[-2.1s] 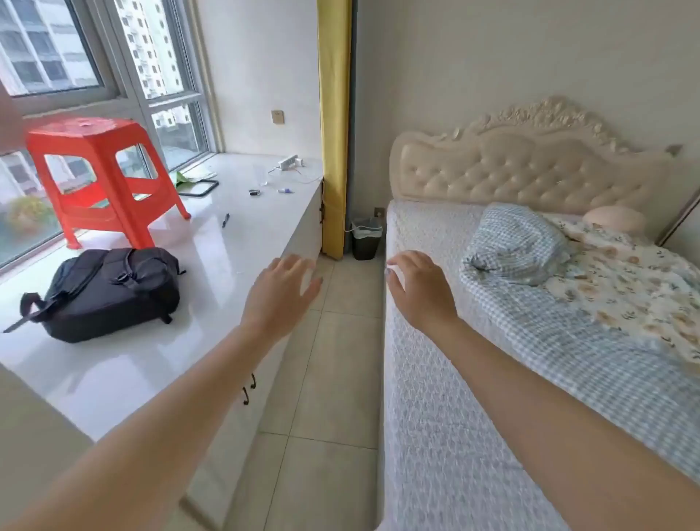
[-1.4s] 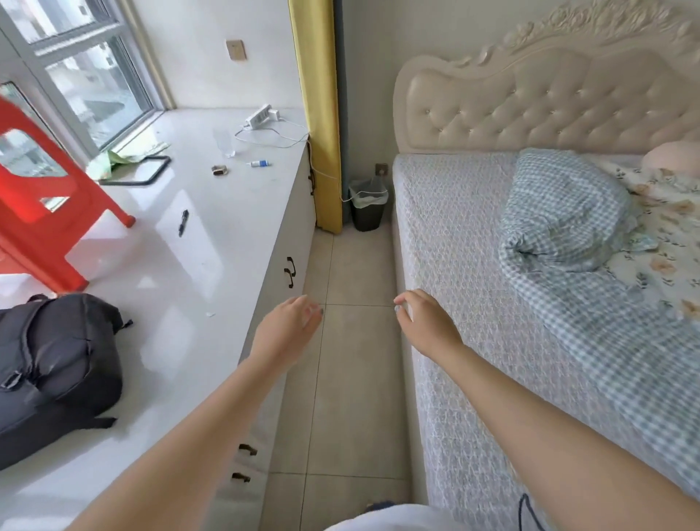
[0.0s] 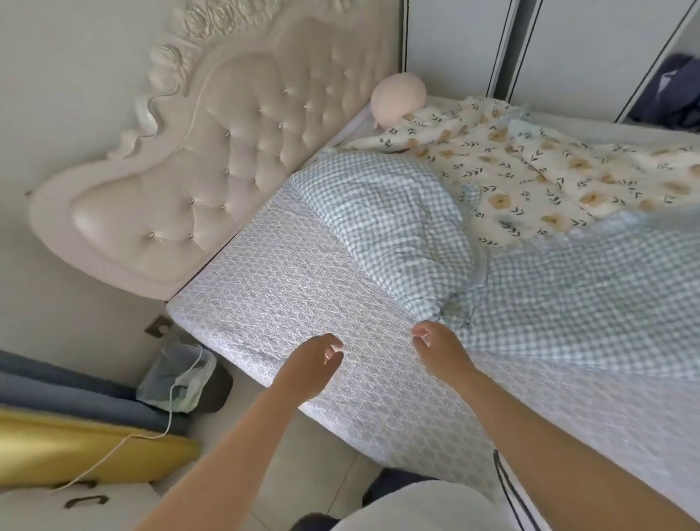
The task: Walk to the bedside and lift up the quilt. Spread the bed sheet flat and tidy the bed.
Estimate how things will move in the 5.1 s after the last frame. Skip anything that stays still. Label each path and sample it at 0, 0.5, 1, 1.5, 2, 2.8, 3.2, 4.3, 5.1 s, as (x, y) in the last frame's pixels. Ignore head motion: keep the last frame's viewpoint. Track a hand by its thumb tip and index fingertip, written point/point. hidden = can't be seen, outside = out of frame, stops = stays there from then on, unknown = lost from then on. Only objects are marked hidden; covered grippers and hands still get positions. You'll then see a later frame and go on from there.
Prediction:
floral quilt with blue gingham backing: (503, 235) (503, 235) (467, 242) (446, 248) (426, 256) (419, 259) (399, 278) (344, 270) (316, 259)
left hand: (340, 350)/(342, 345) (376, 301)/(381, 290) (402, 272)/(407, 262) (382, 265)/(381, 264) (335, 325)/(337, 318) (326, 272)/(336, 266) (308, 268)/(317, 234) (223, 243)/(238, 256) (187, 285)/(181, 286)
right hand: (416, 338)/(410, 334) (444, 294)/(446, 296) (414, 286)/(423, 286) (387, 311)/(394, 303) (392, 287)/(386, 284) (344, 267)/(346, 267) (279, 311)/(282, 310) (234, 285)/(231, 278) (219, 285)/(222, 288)

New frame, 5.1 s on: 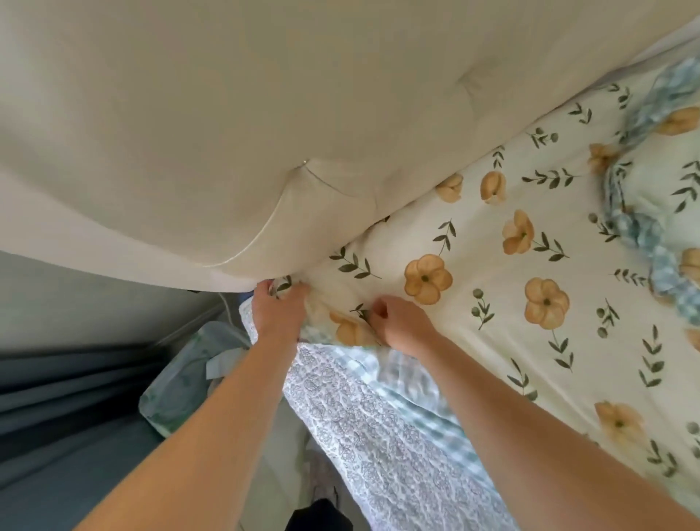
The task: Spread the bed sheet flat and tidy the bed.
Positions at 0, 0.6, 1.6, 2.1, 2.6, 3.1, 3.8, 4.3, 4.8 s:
floral quilt with blue gingham backing: (536, 296) (595, 343) (672, 488) (642, 492) outside outside outside outside outside
left hand: (303, 288)/(283, 279) (454, 404)/(471, 381) outside/(521, 530) outside outside outside outside outside outside
right hand: (369, 312)/(374, 325) (499, 411)/(496, 422) outside outside outside outside outside outside outside

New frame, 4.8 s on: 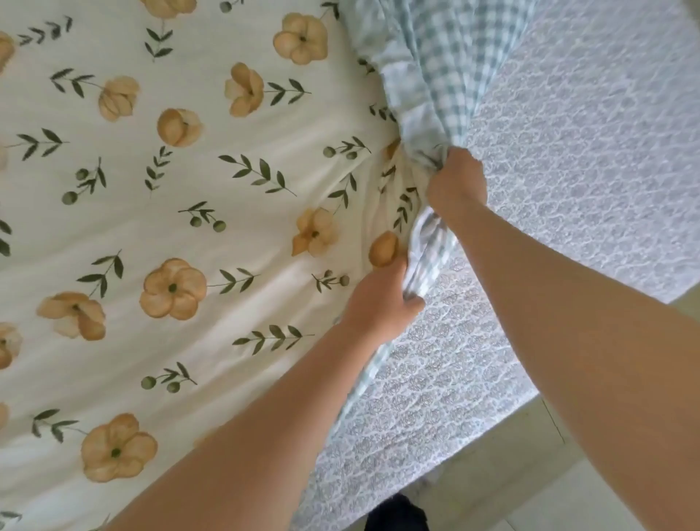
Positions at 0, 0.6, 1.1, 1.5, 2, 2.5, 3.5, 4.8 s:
floral quilt with blue gingham backing: (230, 208) (325, 228) (373, 227) (367, 179) (368, 136) (416, 135) (547, 119) (587, 88)
left hand: (415, 294)/(408, 272) (485, 405)/(498, 388) (504, 342)/(512, 330) (486, 209)/(449, 181) (536, 196)/(533, 192) (605, 225)/(590, 220) (563, 213)/(551, 199) outside
right hand: (445, 170)/(438, 168) (562, 324)/(546, 315) (569, 289)/(563, 279) (535, 145)/(533, 128) (471, 153)/(482, 114) (577, 134)/(559, 139) (675, 165)/(697, 97) outside

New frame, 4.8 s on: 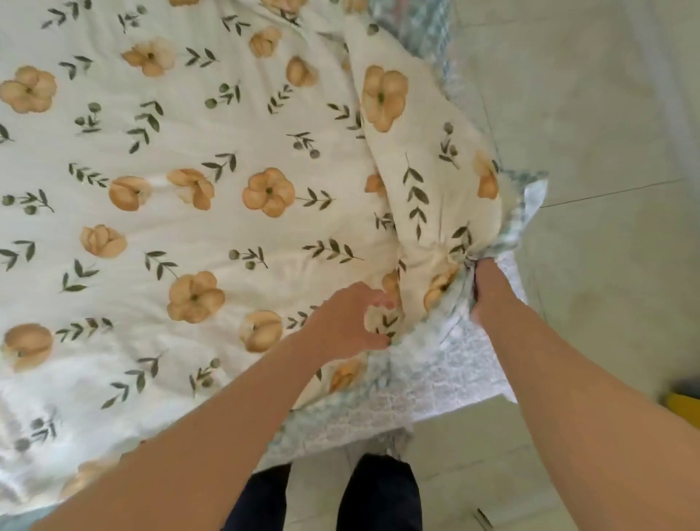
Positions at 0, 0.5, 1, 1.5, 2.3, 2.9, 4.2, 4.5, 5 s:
floral quilt with blue gingham backing: (241, 197) (355, 239) (379, 246) (348, 264) (359, 254) (384, 210) (412, 193) (420, 183) (382, 150)
left hand: (390, 340)/(394, 305) (442, 392)/(449, 362) (450, 352)/(456, 351) (445, 406)/(448, 382) (487, 401)/(471, 398) (497, 250)/(500, 226) (497, 205)/(474, 180) (488, 186)/(479, 170) (454, 103)/(435, 78)
right hand: (468, 249)/(449, 259) (582, 327)/(555, 329) (568, 320)/(550, 316) (544, 351)/(537, 355) (553, 381)/(566, 375) (524, 325)/(521, 333) (529, 170)/(510, 171) (535, 122)/(513, 124) (478, 40)/(469, 45)

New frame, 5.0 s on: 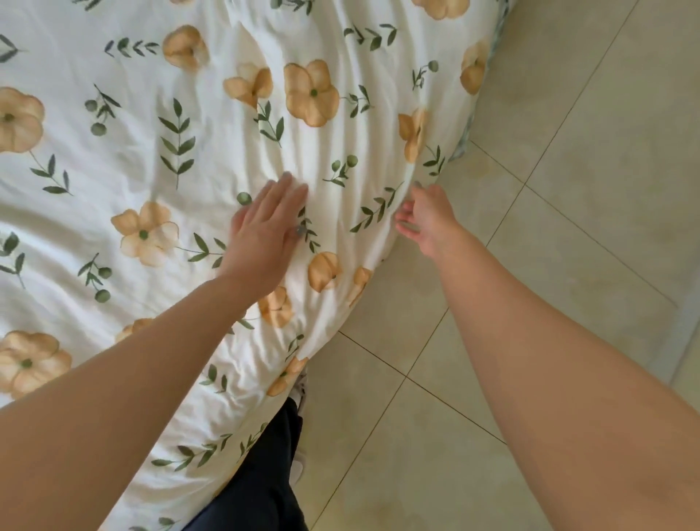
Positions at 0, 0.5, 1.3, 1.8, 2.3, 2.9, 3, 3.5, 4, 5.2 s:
floral quilt with blue gingham backing: (208, 197) (224, 161) (311, 142) (302, 103) outside outside outside outside outside outside
left hand: (296, 223)/(301, 180) (344, 214)/(341, 182) (403, 207)/(420, 147) (390, 274)/(390, 268) (494, 46)/(486, 4) outside outside outside outside outside
right hand: (410, 191)/(415, 189) (419, 170)/(413, 176) (493, 156)/(478, 150) (475, 202)/(466, 194) (533, 30)/(517, 21) outside outside outside outside outside

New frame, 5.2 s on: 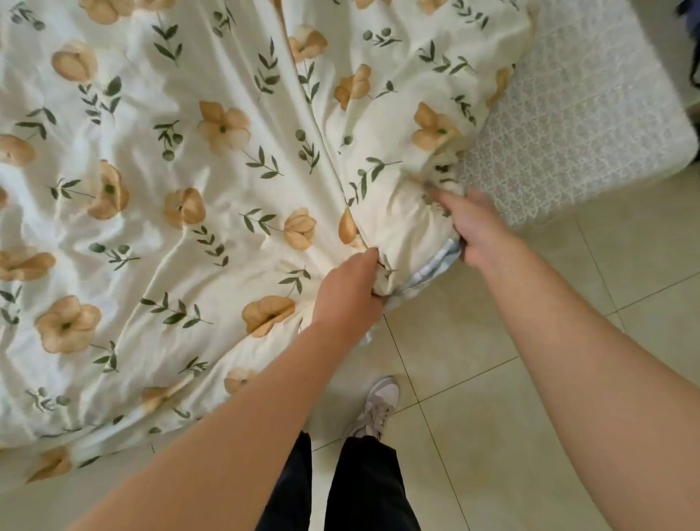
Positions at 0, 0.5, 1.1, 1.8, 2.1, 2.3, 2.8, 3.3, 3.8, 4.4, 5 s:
floral quilt with blue gingham backing: (241, 186) (276, 194) (309, 212) (309, 207) (350, 178) (377, 140) (362, 108) (278, 55) (326, 78) (435, 120) (585, 140)
left hand: (373, 286)/(374, 271) (374, 360)/(358, 308) (417, 361)/(422, 331) (342, 378)/(338, 353) (445, 333)/(455, 325) (505, 234)/(518, 204) (505, 166)/(482, 147) (373, 147)/(382, 150) (421, 140)/(411, 131) (524, 183)/(494, 176) (663, 191)/(642, 204)
right hand: (425, 180)/(426, 185) (498, 237)/(475, 252) (535, 257)/(507, 256) (491, 314)/(483, 310) (527, 273)/(520, 264) (558, 234)/(552, 219) (539, 165)/(521, 156) (450, 29)/(462, 13) (451, 30)/(445, 14) (583, 146)/(569, 145) outside

